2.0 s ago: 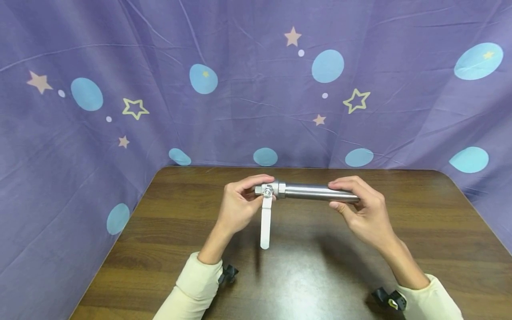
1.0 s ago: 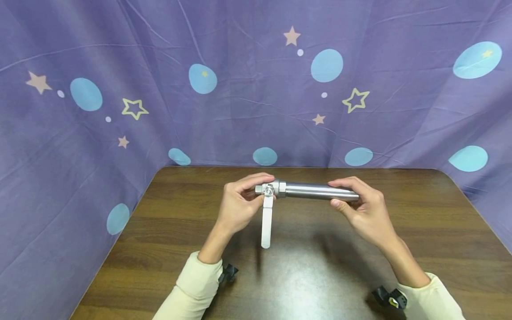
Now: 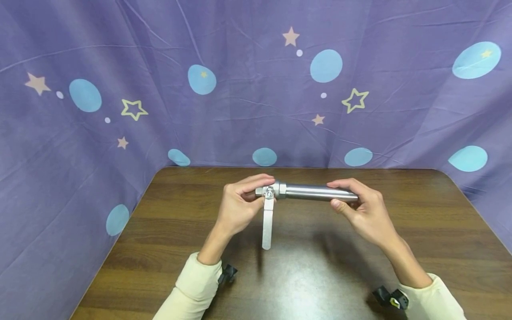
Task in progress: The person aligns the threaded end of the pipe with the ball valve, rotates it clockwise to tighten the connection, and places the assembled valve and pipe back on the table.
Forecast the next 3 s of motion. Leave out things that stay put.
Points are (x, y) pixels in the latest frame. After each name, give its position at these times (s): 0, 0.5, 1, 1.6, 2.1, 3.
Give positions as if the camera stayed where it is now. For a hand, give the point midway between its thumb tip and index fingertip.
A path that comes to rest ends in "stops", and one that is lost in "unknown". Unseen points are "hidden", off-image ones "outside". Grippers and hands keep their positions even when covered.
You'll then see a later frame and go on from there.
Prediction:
metal ball valve with white lever: (270, 194) (269, 199) (268, 203) (268, 213) (266, 217) (268, 224)
steel pipe: (322, 193) (319, 198) (316, 204) (313, 212) (310, 217) (309, 224)
left hand: (264, 189) (264, 195) (262, 200) (263, 209) (261, 213) (261, 220)
right hand: (324, 194) (320, 199) (321, 206) (321, 215) (319, 221) (317, 228)

